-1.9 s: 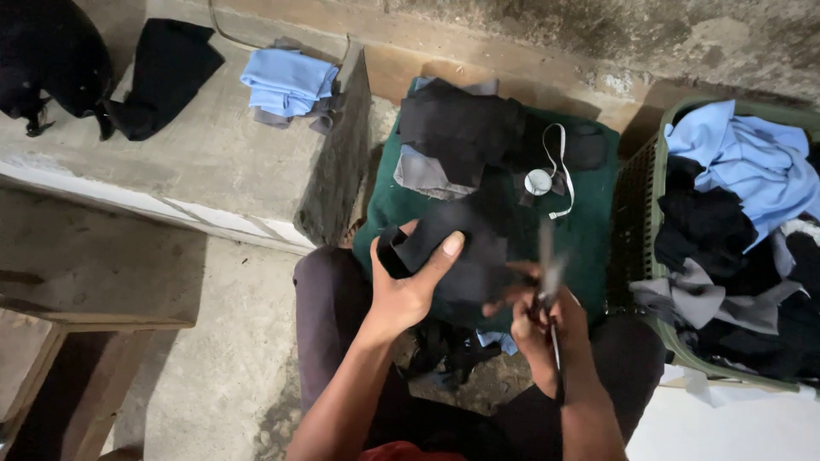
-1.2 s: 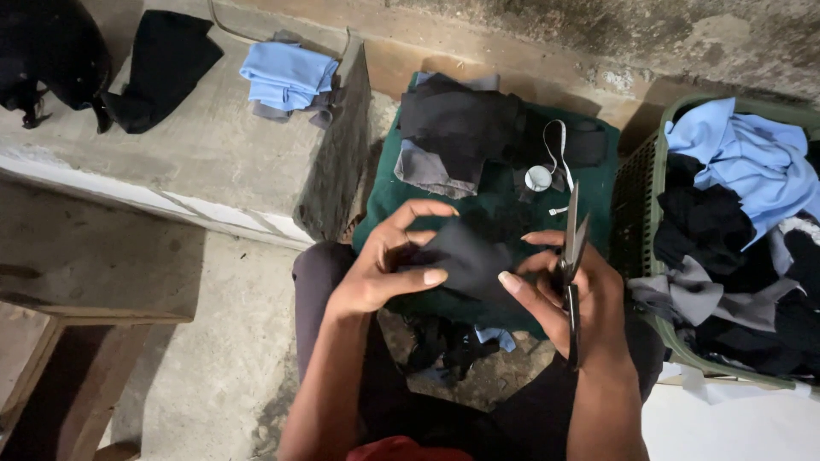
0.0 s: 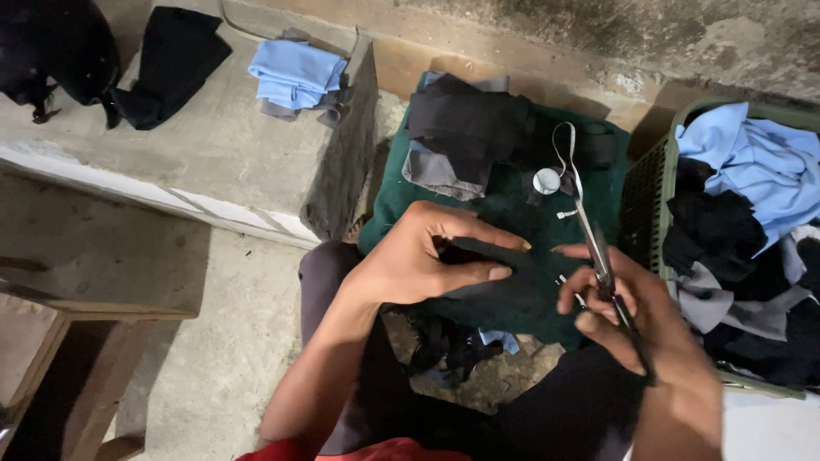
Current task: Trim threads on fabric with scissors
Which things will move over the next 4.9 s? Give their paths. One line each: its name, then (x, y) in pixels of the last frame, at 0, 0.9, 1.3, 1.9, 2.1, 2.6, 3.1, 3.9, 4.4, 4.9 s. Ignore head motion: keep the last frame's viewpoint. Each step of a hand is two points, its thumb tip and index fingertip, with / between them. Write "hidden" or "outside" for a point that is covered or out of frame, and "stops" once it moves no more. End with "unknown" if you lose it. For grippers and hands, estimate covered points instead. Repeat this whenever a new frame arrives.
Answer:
right hand: (573, 313)/(558, 255) (570, 308)/(536, 264) (568, 310)/(535, 268) (568, 310)/(539, 278) (566, 308)/(537, 280) (566, 311)/(543, 283) (566, 315)/(551, 304) (577, 346)/(554, 290) (568, 343)/(549, 304) (564, 340)/(545, 301)

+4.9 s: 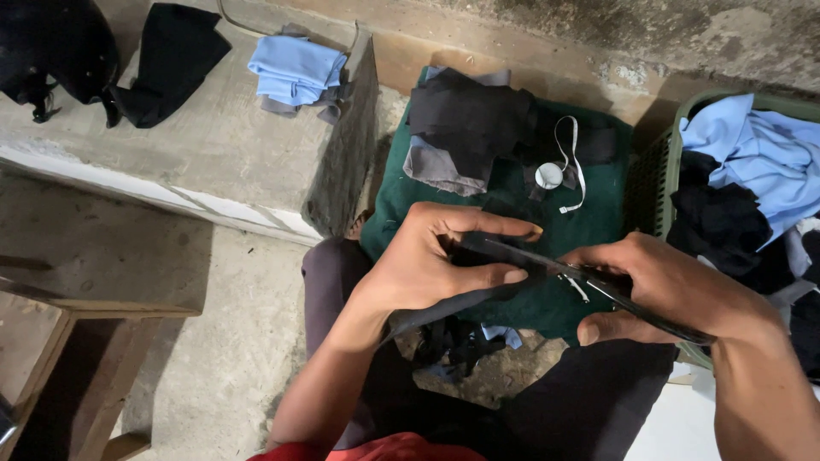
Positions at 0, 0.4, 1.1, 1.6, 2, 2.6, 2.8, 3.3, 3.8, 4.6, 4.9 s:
black-handled metal scissors: (593, 282) (595, 282) (595, 283) (592, 283) (594, 285) (582, 282) (580, 283) (578, 285) (578, 285) (577, 284) (593, 279)
left hand: (520, 276)/(532, 230) (522, 274)/(532, 229) (522, 276)/(532, 228) (520, 276)/(532, 227) (522, 280)/(534, 225) (525, 287)/(541, 230) (527, 290)/(544, 234) (528, 290)/(543, 243) (530, 292)/(545, 250) (524, 289)/(540, 239) (504, 280)/(519, 220)
right hand: (566, 336)/(547, 297) (557, 328)/(557, 303) (559, 309)/(570, 304) (559, 316)/(574, 309) (564, 342)/(548, 293) (551, 324)/(542, 291) (550, 324)/(536, 288) (547, 319)/(530, 289) (548, 318)/(552, 302) (550, 316)/(553, 296) (570, 340)/(557, 291)

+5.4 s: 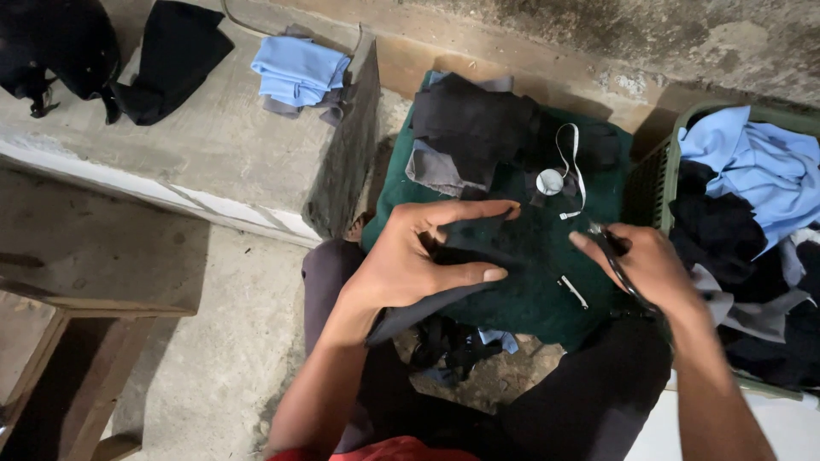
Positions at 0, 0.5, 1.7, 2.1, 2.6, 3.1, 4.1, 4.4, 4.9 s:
black-handled metal scissors: (607, 250) (594, 229) stops
dark gray fabric piece: (456, 261) (441, 277) (473, 299) (507, 302) (529, 308) (511, 329) (491, 316) (496, 305) (504, 321)
left hand: (501, 271)/(512, 209) (482, 294)/(497, 230) (495, 319)/(509, 203) (525, 304)/(533, 179) (530, 284)/(539, 289) (540, 299)/(549, 306) (507, 286)/(515, 302) (511, 281)/(517, 300) (532, 293)/(520, 311)
right hand: (575, 247)/(587, 261) (576, 228)/(607, 239) (530, 316)/(522, 302) (544, 311)/(560, 315) (574, 295)/(562, 270) (564, 279)/(560, 295) (556, 276)/(570, 267) (549, 294)/(563, 287) (570, 297)/(575, 297)

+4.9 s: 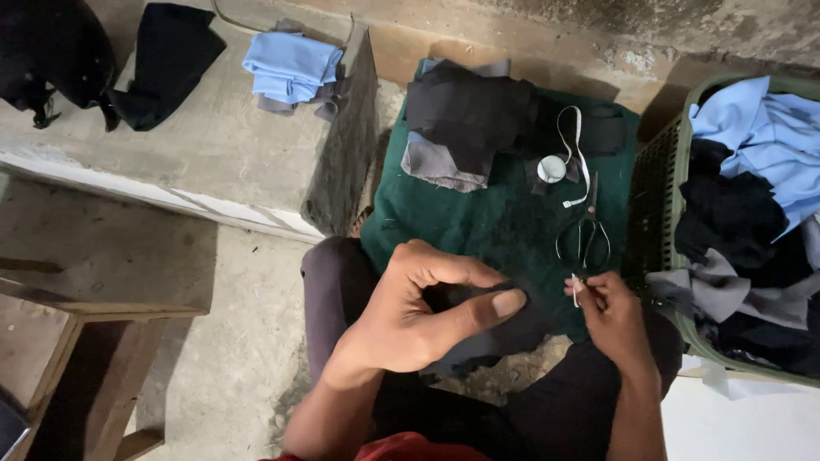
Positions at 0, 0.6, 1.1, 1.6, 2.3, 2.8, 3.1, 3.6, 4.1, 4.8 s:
dark gray fabric piece: (495, 325) (523, 365) (530, 371) (532, 372) (530, 371) (493, 274) (452, 241) (453, 241) (531, 256) (498, 317)
small silver nail clipper: (575, 289) (576, 330) (576, 326) (578, 326) (585, 320) (571, 277) (568, 266) (572, 268) hidden hidden
left hand: (524, 295)/(512, 314) (546, 335)/(528, 347) (547, 337)/(552, 341) (549, 337)/(545, 348) (548, 333)/(538, 345) (507, 254)/(516, 231) (459, 220)/(458, 197) (425, 206)/(446, 205) (551, 303)/(553, 287) (517, 302)/(527, 280)
right hand: (578, 285)/(584, 286) (616, 338)/(596, 289) (588, 336)/(574, 297) (595, 329)/(579, 298) (600, 329)/(587, 290) (617, 263)/(597, 256) (557, 264)/(558, 271) (550, 259)/(564, 252) (545, 248)/(534, 263) (529, 289)/(524, 285)

